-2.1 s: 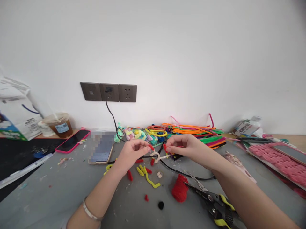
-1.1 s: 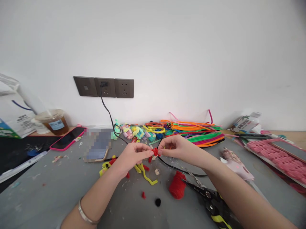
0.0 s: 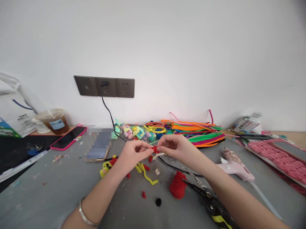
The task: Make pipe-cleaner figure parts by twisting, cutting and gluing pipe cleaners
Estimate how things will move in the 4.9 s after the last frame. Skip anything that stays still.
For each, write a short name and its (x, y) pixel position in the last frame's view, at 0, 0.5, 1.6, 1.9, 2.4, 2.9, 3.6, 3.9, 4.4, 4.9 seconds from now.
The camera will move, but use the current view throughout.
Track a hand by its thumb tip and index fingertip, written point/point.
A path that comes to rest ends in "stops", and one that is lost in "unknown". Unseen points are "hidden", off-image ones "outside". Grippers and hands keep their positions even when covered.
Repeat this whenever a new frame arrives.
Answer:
red pipe-cleaner figure part: (154, 149) (153, 147) (153, 146) (153, 146) (154, 146) (154, 146) (154, 146) (152, 142) stops
left hand: (154, 149)/(151, 152) (153, 147)/(150, 151) (153, 146)/(150, 149) (153, 147)/(150, 149) (153, 146)/(150, 148) (153, 148)/(151, 150) (152, 148)/(151, 150) (150, 143)/(148, 145) (153, 145)/(149, 144) (153, 146)/(149, 146)
right hand: (156, 149)/(158, 152) (155, 148)/(157, 150) (156, 147)/(158, 149) (157, 147)/(158, 150) (157, 146)/(158, 148) (158, 147)/(158, 150) (159, 147)/(159, 151) (177, 138)/(177, 138) (220, 169)/(211, 167) (227, 156)/(224, 161)

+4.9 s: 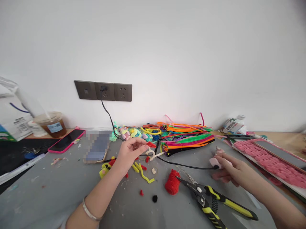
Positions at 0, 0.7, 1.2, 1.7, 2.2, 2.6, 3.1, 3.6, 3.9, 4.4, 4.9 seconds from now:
pink hot glue gun: (220, 158) (219, 115) (205, 120) (182, 138) (178, 141) (178, 141) (178, 141) (187, 137) (241, 138) (235, 158) (220, 158)
red pipe-cleaner figure part: (151, 144) (150, 144) (147, 140) (148, 141) (149, 142) (149, 142) (147, 140) (145, 138) stops
left hand: (150, 146)/(146, 146) (148, 144)/(145, 145) (145, 141)/(143, 142) (145, 142)/(144, 143) (147, 143)/(145, 144) (146, 143)/(145, 144) (145, 141)/(144, 143) (142, 139)/(141, 141) stops
right hand: (216, 154)/(213, 160) (206, 134)/(208, 132) (202, 137)/(196, 132) (179, 147)/(187, 161) (176, 149)/(188, 163) (175, 150)/(187, 163) (176, 149)/(189, 163) (185, 144)/(193, 163) (237, 137)/(219, 140) (230, 152)/(223, 152) (223, 160)/(224, 167)

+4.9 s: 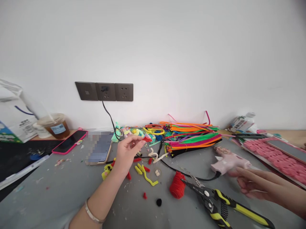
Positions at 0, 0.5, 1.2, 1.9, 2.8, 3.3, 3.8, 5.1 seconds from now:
red pipe-cleaner figure part: (147, 139) (143, 136) (138, 133) (157, 152) (159, 153) stops
short red pipe-cleaner piece: (137, 160) (137, 160) (145, 158) (166, 148) (163, 152) (162, 153) hidden hidden
left hand: (145, 140)/(143, 142) (141, 138)/(139, 139) (136, 134)/(134, 134) (157, 151)/(153, 153) (158, 153)/(155, 155) (160, 153)/(155, 155) (156, 153)/(154, 156) (156, 153)/(155, 155)
right hand: (233, 162)/(234, 169) (159, 160)/(154, 165) (149, 159)/(148, 162) (166, 148)/(168, 153) (162, 151)/(166, 156) stops

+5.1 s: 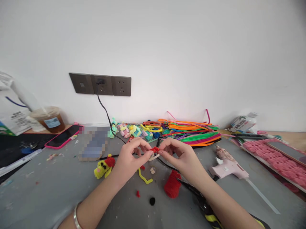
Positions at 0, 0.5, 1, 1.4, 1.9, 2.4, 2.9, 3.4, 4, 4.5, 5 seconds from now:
pink hot glue gun: (229, 165) (229, 165) (229, 165) (229, 165) (229, 165) (229, 165) (229, 165) (229, 165) (229, 165) (226, 163) (241, 158)
red pipe-cleaner figure part: (155, 149) (151, 145) (151, 145) (152, 146) (156, 150) (156, 151) (156, 151) (154, 148) (146, 140) (150, 144) (153, 149)
left hand: (151, 151)/(150, 153) (148, 146)/(145, 147) (147, 146)/(144, 147) (148, 146)/(147, 148) (150, 151)/(151, 154) (150, 151)/(152, 155) (150, 151)/(151, 155) (148, 149)/(149, 152) (143, 140)/(140, 142) (148, 143)/(143, 144) (151, 146)/(147, 148)
right hand: (159, 150)/(160, 153) (161, 146)/(157, 148) (165, 146)/(165, 155) (161, 147)/(163, 148) (161, 149)/(161, 153) (161, 150)/(161, 154) (161, 151)/(161, 154) (162, 149)/(162, 151) (162, 151)/(162, 156) (215, 165)/(213, 168) (236, 160)/(230, 160)

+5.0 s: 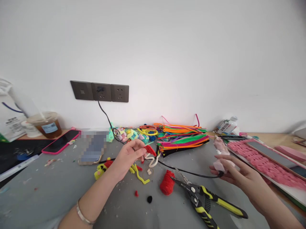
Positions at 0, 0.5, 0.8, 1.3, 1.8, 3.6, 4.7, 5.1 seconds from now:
pink hot glue gun: (224, 156) (202, 129) (191, 128) (178, 144) (177, 145) (216, 168) stops
red pipe-cleaner figure part: (150, 150) (148, 147) (147, 145) stops
left hand: (148, 148)/(144, 150) (147, 146)/(143, 148) (145, 144)/(142, 145) stops
right hand: (220, 158)/(216, 159) (201, 149)/(201, 142) (194, 136)/(193, 150) (179, 151)/(178, 162) (178, 152)/(172, 159) (215, 165)/(226, 188) (153, 169)/(152, 173) (153, 171)/(151, 174)

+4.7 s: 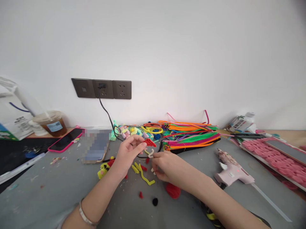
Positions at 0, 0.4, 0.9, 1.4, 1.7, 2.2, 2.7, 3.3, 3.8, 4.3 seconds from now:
red pipe-cleaner figure part: (150, 143) (150, 143) (150, 143) (150, 143) (151, 143) (151, 144) (151, 144) (155, 149) stops
tiny beige pipe-cleaner piece: hidden hidden hidden (156, 173) (156, 173) (155, 172) (156, 171) (160, 147) (159, 148) (158, 149)
left hand: (147, 142)/(144, 143) (147, 142)/(144, 143) (146, 142)/(144, 144) (146, 142)/(144, 143) (146, 143)/(144, 144) (147, 143)/(145, 144) (147, 143)/(145, 145) (152, 149)/(149, 150) stops
right hand: (158, 169)/(157, 174) (158, 171)/(156, 174) (158, 170)/(156, 175) (161, 169)/(158, 173) (164, 162)/(163, 164) (157, 170)/(156, 174) (160, 169)/(158, 172) (161, 146)/(162, 150) (161, 147)/(162, 151) (159, 148)/(161, 152)

